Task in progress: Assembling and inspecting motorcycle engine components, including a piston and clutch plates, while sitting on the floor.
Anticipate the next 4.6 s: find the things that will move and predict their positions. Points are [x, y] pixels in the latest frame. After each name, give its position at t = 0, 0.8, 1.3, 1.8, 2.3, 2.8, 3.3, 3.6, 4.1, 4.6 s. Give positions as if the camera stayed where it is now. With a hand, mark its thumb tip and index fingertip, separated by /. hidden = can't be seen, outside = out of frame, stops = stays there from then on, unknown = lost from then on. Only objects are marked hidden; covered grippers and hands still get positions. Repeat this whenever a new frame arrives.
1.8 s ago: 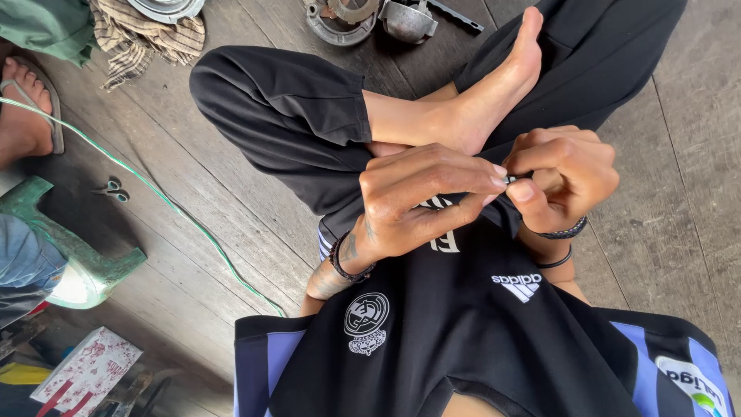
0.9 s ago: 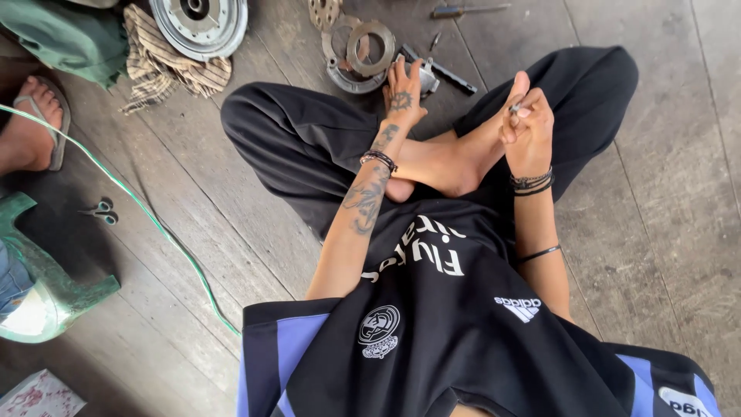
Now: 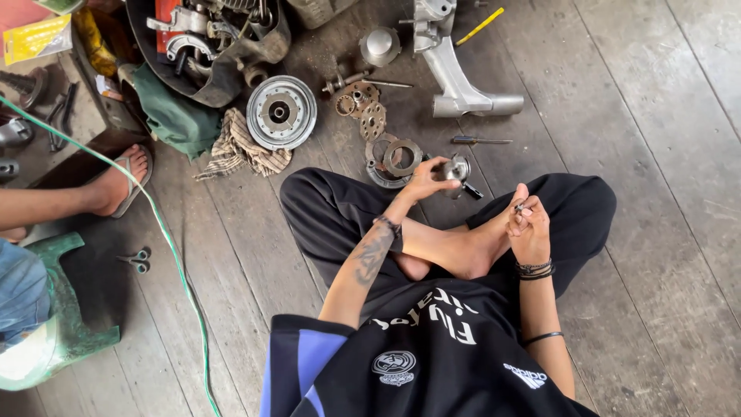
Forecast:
metal gear selector assembly with spring: [453, 173] [394, 171] [423, 211] [433, 224] [436, 221] [438, 222] [432, 230] [434, 231] [440, 227] [442, 227]
steel adjuster bolt with nut: [519, 210] [522, 196] [533, 272] [513, 270] [513, 269] [515, 269] [515, 271] [519, 271] [526, 268] [525, 265]
left hand: [463, 184]/[455, 163] [389, 202]/[426, 130] [418, 268]/[430, 174] [429, 277]/[432, 180] [431, 281]/[425, 188] [433, 280]/[427, 188] [439, 286]/[420, 195] [442, 286]/[420, 200] [447, 283]/[425, 196] [448, 280]/[424, 199]
right hand: [526, 209]/[528, 208] [521, 207]/[531, 185] [534, 283]/[563, 268] [511, 271]/[535, 271] [508, 263]/[532, 268] [516, 267]/[532, 278] [514, 268]/[530, 266] [512, 272]/[529, 258] [521, 279]/[580, 239] [517, 252]/[536, 254]

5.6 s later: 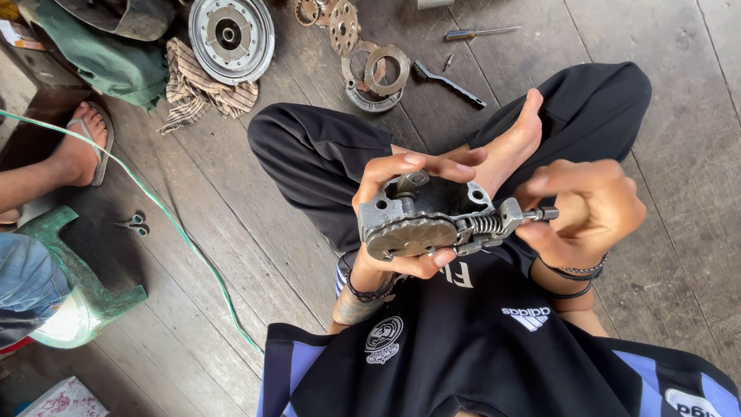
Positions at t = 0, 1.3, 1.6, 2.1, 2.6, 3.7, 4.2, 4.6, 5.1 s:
steel adjuster bolt with nut: [538, 214] [533, 219] [529, 221] [528, 215] [529, 219] [520, 213] [528, 210] stops
left hand: [453, 250]/[418, 166] [452, 256]/[426, 174] [458, 261]/[431, 172] [456, 257]/[427, 172] [458, 259]/[432, 173] [456, 254]/[427, 168] [461, 254]/[434, 171] [460, 257]/[435, 175] [466, 258]/[442, 176]
right hand: [517, 216]/[545, 182] [536, 230]/[530, 225] [541, 224]/[518, 228] [519, 236]/[516, 203] [554, 214]/[519, 223] [528, 206]/[515, 218] [539, 216]/[514, 204] [524, 215]/[518, 220] [556, 207]/[522, 232]

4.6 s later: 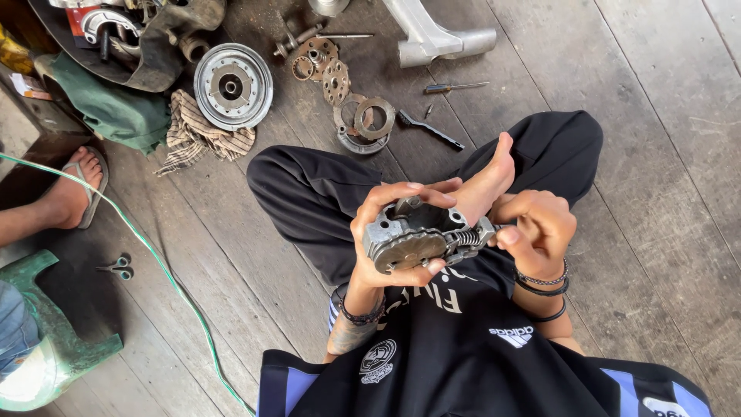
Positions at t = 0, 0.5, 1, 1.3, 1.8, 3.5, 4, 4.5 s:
metal gear selector assembly with spring: [421, 235] [426, 236] [421, 233] [422, 230] [414, 228] [401, 220] [395, 222] [388, 221]
steel adjuster bolt with nut: [501, 228] [503, 228] [502, 224] [495, 219] [495, 209] [471, 194] [463, 190] [456, 189]
left hand: [447, 264]/[422, 190] [453, 266]/[428, 191] [448, 260]/[424, 185] [449, 258]/[424, 182] [441, 253]/[412, 180] [435, 239]/[388, 169] [428, 237]/[377, 173] [423, 237]/[372, 174]
right hand: [500, 227]/[496, 235] [525, 217]/[501, 246] [501, 233]/[498, 222] [495, 214]/[493, 220] [515, 209]/[481, 212] [423, 147]/[424, 135] [420, 152]/[414, 136] [431, 130]/[435, 114]

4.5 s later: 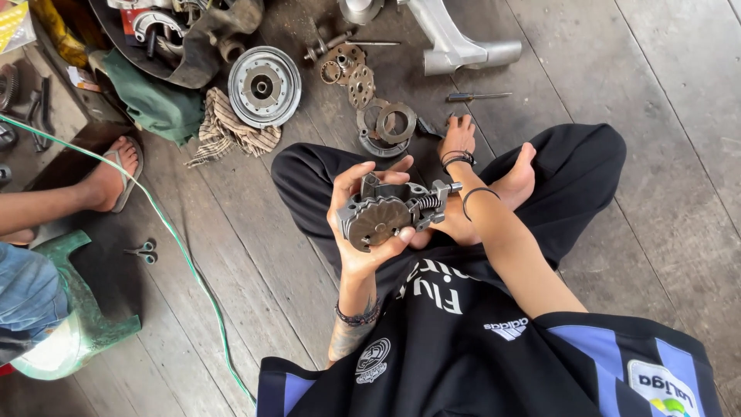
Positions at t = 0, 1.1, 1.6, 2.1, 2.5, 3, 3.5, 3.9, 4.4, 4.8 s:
metal gear selector assembly with spring: [388, 213] [386, 210] [389, 211] [413, 210] [412, 211] [408, 207] [419, 215] [409, 216] stops
steel adjuster bolt with nut: [455, 186] [453, 183] [458, 187] [493, 204] [494, 211] [489, 203] [503, 210] [490, 206] stops
steel adjuster bolt with nut: [449, 118] hidden [445, 101] [512, 212] [492, 215] [485, 222] [504, 223] [494, 220] [488, 220] [486, 221]
left hand: [420, 231]/[375, 167] [416, 228]/[371, 163] [421, 231]/[377, 161] [426, 235]/[408, 156] [422, 238]/[408, 155] [419, 229]/[404, 150] [433, 241]/[412, 161] [427, 238]/[398, 158] [437, 242]/[402, 162] [436, 241]/[402, 164]
right hand: [445, 139]/[450, 123] [459, 132]/[461, 125] [441, 106]/[444, 97] [526, 223]/[541, 211] [497, 228]/[517, 222] [488, 232]/[503, 227] [525, 235]/[509, 239] [499, 233]/[501, 226] [500, 229]/[494, 227] [500, 232]/[495, 230]

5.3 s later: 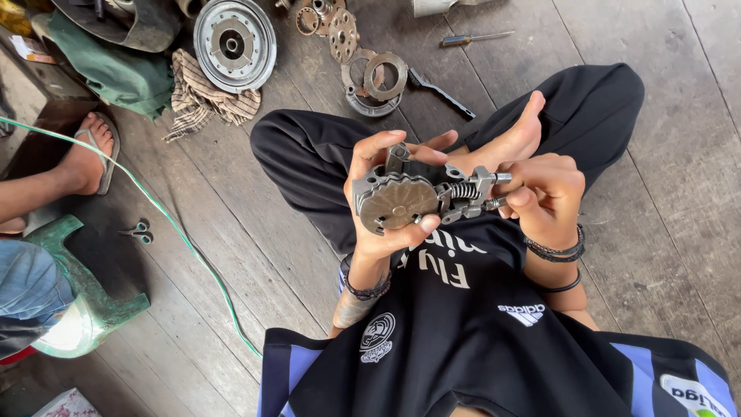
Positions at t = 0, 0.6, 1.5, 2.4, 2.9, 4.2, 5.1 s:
metal gear selector assembly with spring: [413, 196] [410, 194] [413, 193] [415, 197] [415, 193] [420, 195] [381, 179]
steel adjuster bolt with nut: [501, 177] [495, 172] [496, 171] [501, 176] [502, 173] [500, 163] [454, 139]
steel adjuster bolt with nut: [494, 204] [487, 199] [488, 199] [492, 202] [493, 201] [483, 193] [455, 167]
left hand: [440, 222]/[398, 133] [438, 216]/[393, 131] [442, 216]/[397, 134] [445, 220]/[400, 137] [446, 217]/[401, 136] [456, 209]/[410, 138] [407, 195]/[353, 128]
right hand: [511, 195]/[501, 204] [498, 195]/[496, 198] [496, 206]/[490, 190] [500, 191]/[491, 210] [500, 204]/[493, 193] [491, 183]/[496, 200] [435, 115]/[441, 105]

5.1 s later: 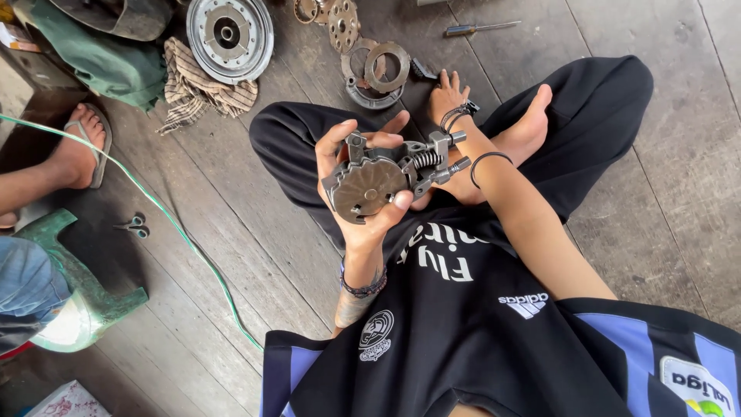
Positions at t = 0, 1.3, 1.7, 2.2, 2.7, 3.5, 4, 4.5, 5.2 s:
metal gear selector assembly with spring: [381, 178] [421, 174] [424, 178] [419, 185] [415, 188] [421, 190] stops
black-handled wire brush: [442, 86] [494, 180] [475, 214] [464, 202] [462, 204] [467, 213] [467, 218] [467, 211] [468, 205]
left hand: [408, 195]/[352, 125] [459, 213]/[417, 119] [471, 216]/[427, 129] [468, 217]/[426, 134] [466, 214]/[426, 132] [473, 223]/[438, 140] [472, 231]/[439, 143] stops
right hand: [435, 105]/[440, 95] [502, 176]/[507, 151] [475, 188]/[473, 189] [467, 183]/[465, 180] [466, 186]/[463, 183] [472, 196]/[469, 189] stops

